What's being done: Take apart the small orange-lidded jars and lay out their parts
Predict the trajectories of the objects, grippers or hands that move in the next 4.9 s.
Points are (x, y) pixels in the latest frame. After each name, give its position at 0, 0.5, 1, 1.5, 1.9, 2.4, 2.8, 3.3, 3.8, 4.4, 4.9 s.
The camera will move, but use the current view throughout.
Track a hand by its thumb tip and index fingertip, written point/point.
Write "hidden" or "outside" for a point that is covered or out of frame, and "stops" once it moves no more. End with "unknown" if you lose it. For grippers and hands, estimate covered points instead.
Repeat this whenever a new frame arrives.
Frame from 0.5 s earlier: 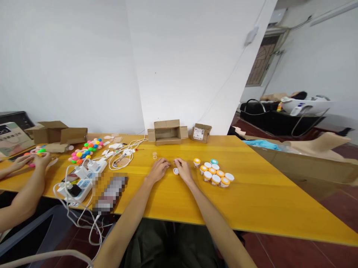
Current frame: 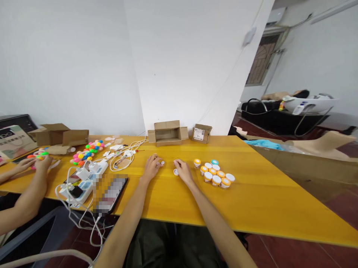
left hand: (161, 164)/(163, 161) (169, 169)/(168, 167) (166, 167)/(164, 166) (158, 162)/(158, 157) (162, 162)/(156, 153) (162, 161)/(158, 152) (164, 170)/(167, 160) (170, 171)/(171, 168) stops
right hand: (173, 161)/(172, 165) (176, 159)/(173, 165) (175, 160)/(173, 165) (174, 160)/(172, 166) (174, 163)/(174, 167) (166, 170)/(165, 169) stops

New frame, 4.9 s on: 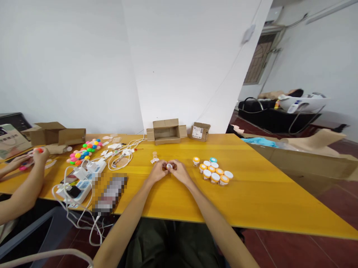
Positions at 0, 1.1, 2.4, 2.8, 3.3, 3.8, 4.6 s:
white round jar cap: (169, 166) (175, 162) (172, 166) (172, 166) (172, 167) hidden hidden
right hand: (166, 167)/(166, 166) (173, 163)/(172, 162) (169, 168)/(168, 170) stops

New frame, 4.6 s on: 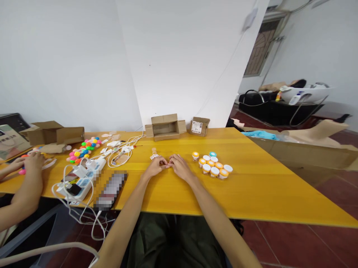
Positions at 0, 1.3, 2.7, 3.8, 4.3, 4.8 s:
orange jar lid: (166, 165) (166, 165) (166, 165) (168, 166) (166, 163) (161, 157)
left hand: (170, 166)/(167, 167) (168, 165)/(165, 166) (169, 168)/(169, 165) (168, 169)/(168, 166) (167, 165)/(167, 162) (162, 157)/(161, 156)

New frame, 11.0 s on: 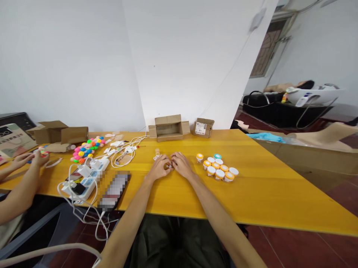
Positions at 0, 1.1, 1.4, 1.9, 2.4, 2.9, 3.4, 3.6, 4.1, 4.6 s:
white round jar cap: hidden (177, 160) hidden hidden hidden hidden hidden (162, 154) (162, 154) (162, 151)
left hand: (171, 169)/(171, 168) (171, 169)/(172, 166) (170, 164)/(171, 162) (152, 152)/(153, 151) (151, 151)/(151, 150) (147, 151)/(147, 150) (149, 152)/(149, 150) (162, 156)/(156, 148) (166, 157)/(163, 151) (165, 152)/(162, 151)
right hand: (172, 162)/(169, 164) (177, 160)/(174, 161) (174, 160)/(172, 161) (162, 169)/(163, 160) (155, 166)/(161, 152) (152, 158)/(156, 148) (154, 150)/(158, 142) (167, 145)/(165, 143) (170, 148)/(166, 147) (176, 155)/(173, 149)

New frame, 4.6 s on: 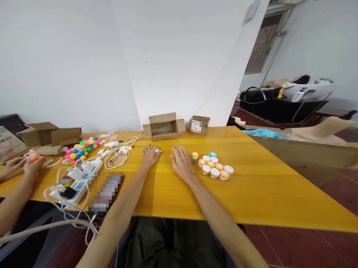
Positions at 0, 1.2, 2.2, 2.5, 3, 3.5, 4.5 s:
small orange-lidded jar: (195, 157) (177, 158) (171, 159) (169, 158) stops
left hand: (160, 151)/(158, 151) (156, 148)/(154, 146) (163, 153)/(164, 148) (171, 159)/(173, 154) (170, 159)/(170, 159) (173, 166)/(169, 161) (169, 165)/(170, 162)
right hand: (171, 155)/(168, 149) (173, 161)/(173, 150) (169, 164)/(169, 156) (168, 163)/(169, 155) (167, 159)/(170, 157) (166, 159)/(166, 159) (167, 161)/(164, 154)

